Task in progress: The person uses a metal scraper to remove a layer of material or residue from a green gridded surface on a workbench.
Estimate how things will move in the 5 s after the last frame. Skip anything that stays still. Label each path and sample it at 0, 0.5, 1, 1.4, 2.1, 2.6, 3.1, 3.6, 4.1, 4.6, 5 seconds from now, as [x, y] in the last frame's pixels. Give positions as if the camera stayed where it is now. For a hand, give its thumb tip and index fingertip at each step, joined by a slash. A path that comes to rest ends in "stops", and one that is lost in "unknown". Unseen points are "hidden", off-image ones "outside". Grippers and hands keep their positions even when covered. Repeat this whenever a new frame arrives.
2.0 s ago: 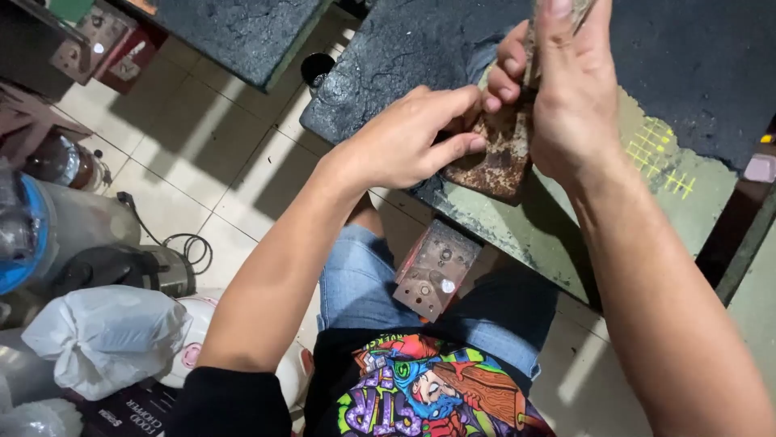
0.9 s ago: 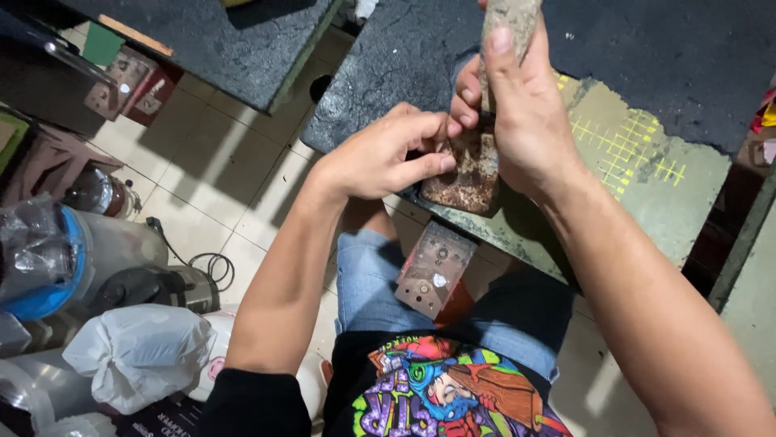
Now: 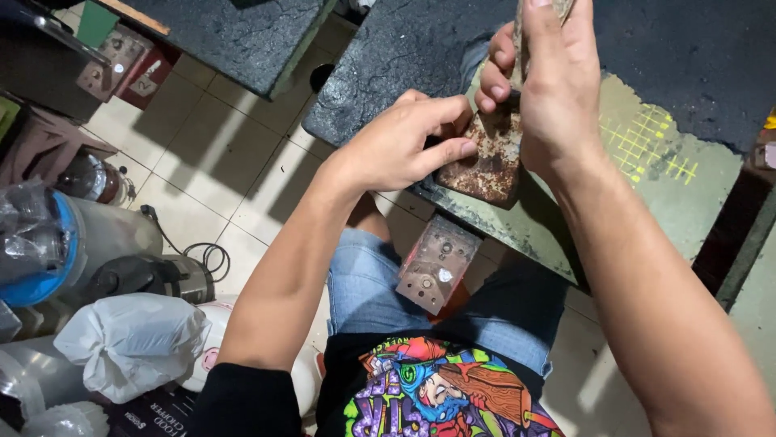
rusty metal scraper: [504, 112] [495, 121] [506, 114] [555, 88] [609, 65] [606, 65] [531, 102] [509, 111] [501, 120] [506, 114] [502, 120]
left hand: [477, 145]/[450, 144] [468, 155]/[442, 155] [470, 151]/[438, 151] [453, 120]/[480, 136] [451, 3]/[425, 9] [441, 13]/outside [482, 163]/[460, 162] [472, 169]/[450, 167] [471, 174]/[447, 165] [471, 163]/[440, 165] [467, 173]/[442, 169]
right hand: outside/[531, 1] [514, 12]/outside outside/[526, 14] outside outside outside outside outside/[518, 2] [524, 7]/[515, 7] outside/[518, 13] [527, 8]/[511, 28]

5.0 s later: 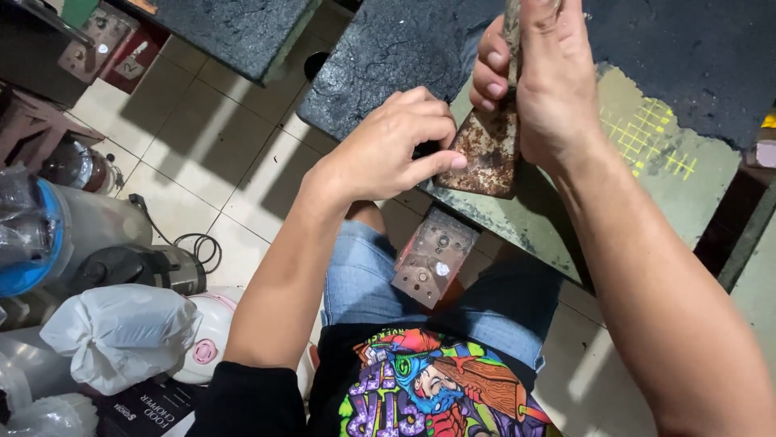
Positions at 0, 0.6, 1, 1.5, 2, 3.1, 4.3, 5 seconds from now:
rusty metal scraper: [503, 109] [500, 107] [502, 111] [490, 109] [503, 103] [488, 116] [501, 112] [502, 103]
left hand: [467, 164]/[440, 159] [465, 162]/[435, 160] [464, 164]/[438, 164] [464, 162]/[430, 162] [465, 159]/[430, 160] [461, 177]/[419, 173] [469, 168]/[431, 169] [462, 159]/[425, 163]
right hand: outside/[516, 12] outside/[506, 6] outside/[507, 6] outside/[482, 47] outside outside outside outside

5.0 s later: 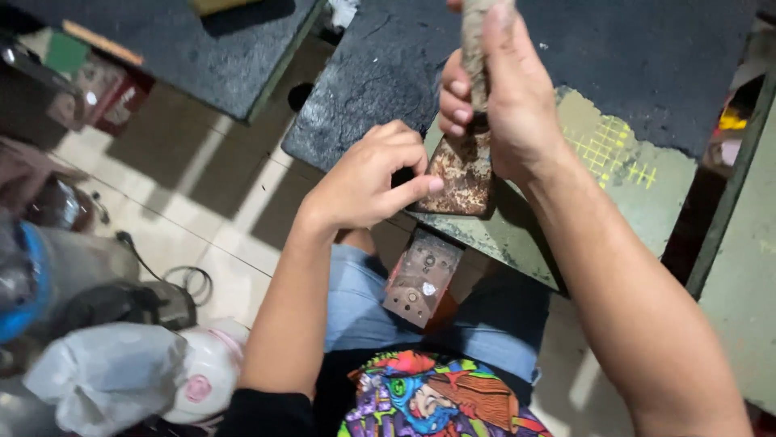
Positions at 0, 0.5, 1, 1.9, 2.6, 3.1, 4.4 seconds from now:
rusty metal scraper: [474, 131] [466, 135] [478, 137] [474, 145] [473, 152] [492, 131] [504, 127]
left hand: [442, 183]/[408, 188] [442, 187]/[402, 187] [444, 185]/[411, 192] [444, 193]/[411, 196] [444, 206]/[404, 206] [452, 178]/[423, 183] [422, 221]/[416, 223]
right hand: [496, 12]/[450, 6] [473, 24]/[444, 20] [502, 18]/[459, 15] [490, 41]/[453, 37] [486, 44]/[445, 44] [499, 20]/[488, 38] [529, 23]/[502, 39]

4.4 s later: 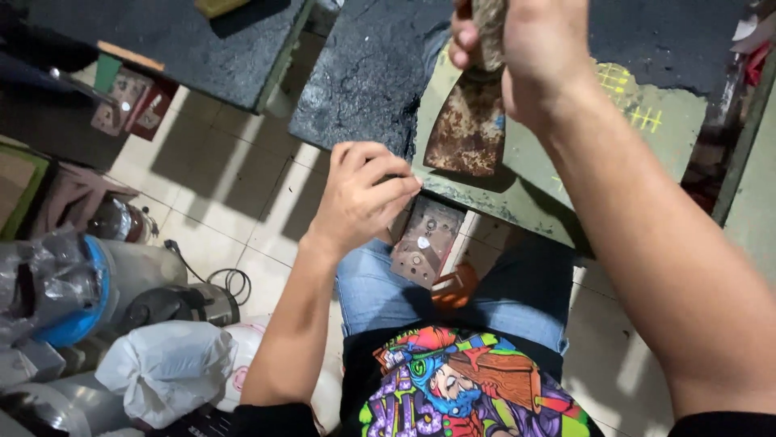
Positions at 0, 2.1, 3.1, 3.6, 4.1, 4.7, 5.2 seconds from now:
rusty metal scraper: [483, 80] [497, 85] hidden hidden [605, 76] [636, 110] [528, 61]
left hand: [418, 183]/[412, 187] [368, 234]/[406, 239] [376, 184]/[384, 182] [481, 193]/[466, 197] [440, 164]/[434, 185] [444, 176]/[448, 169] [409, 139]/[424, 121]
right hand: outside outside/[498, 1] unknown

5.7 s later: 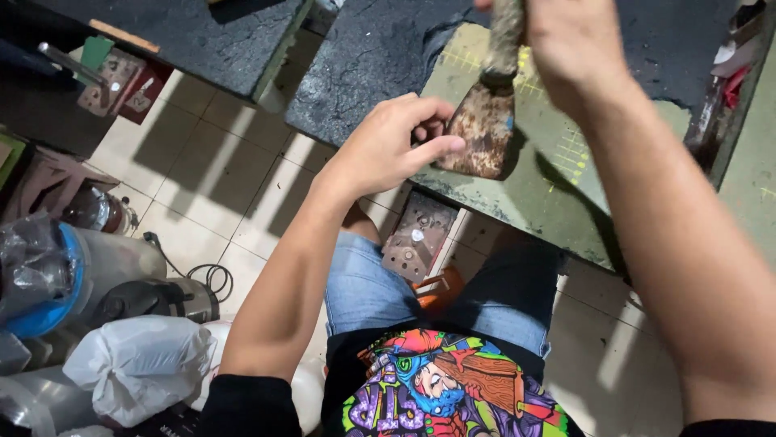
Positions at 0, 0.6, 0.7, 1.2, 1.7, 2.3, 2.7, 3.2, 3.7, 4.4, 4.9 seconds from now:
rusty metal scraper: [495, 87] [443, 88] [438, 82] [446, 85] [451, 85] [447, 95] [447, 98] [443, 102] [452, 96] stops
left hand: [458, 143]/[451, 127] [417, 134]/[402, 142] [421, 134]/[407, 139] [428, 143]/[411, 140] [429, 142]/[414, 138] [425, 151]/[408, 149] [424, 153]/[405, 152] [422, 158]/[403, 156] [430, 146]/[413, 149] [423, 160]/[405, 156] [429, 150]/[411, 151]

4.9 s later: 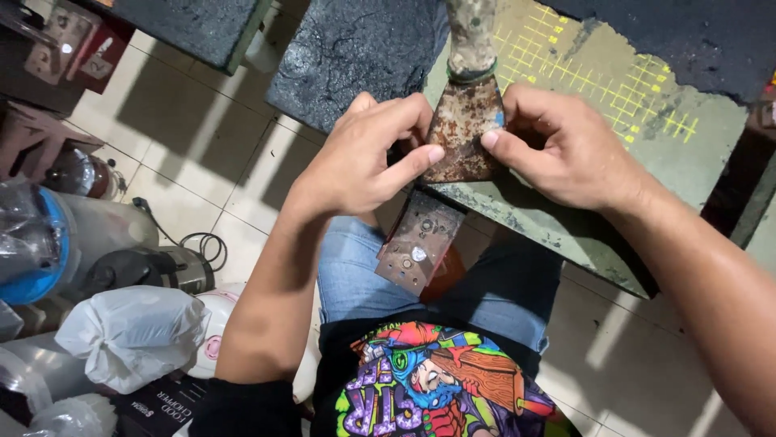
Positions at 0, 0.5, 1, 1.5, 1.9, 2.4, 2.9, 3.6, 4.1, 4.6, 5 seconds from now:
rusty metal scraper: [470, 83] [469, 97] [464, 102] [463, 90] [467, 101] [462, 107] [483, 102] [466, 113] [527, 70] [529, 87] [521, 94]
left hand: [438, 146]/[417, 145] [430, 161]/[409, 155] [426, 166]/[405, 156] [432, 153]/[411, 146] [432, 162]/[408, 153] [427, 169]/[406, 162] [440, 162]/[421, 155] [429, 171]/[408, 163] [495, 155]/[463, 146] [484, 156]/[462, 145] [456, 157]/[444, 148]
right hand: [485, 135]/[522, 141] [478, 151]/[515, 157] [471, 160]/[530, 161] [479, 144]/[517, 151] [476, 155]/[529, 159] [471, 166]/[512, 171] [486, 159]/[526, 168] [472, 172]/[511, 175] [546, 140]/[576, 154] [526, 150]/[554, 168] [534, 168]/[502, 128]

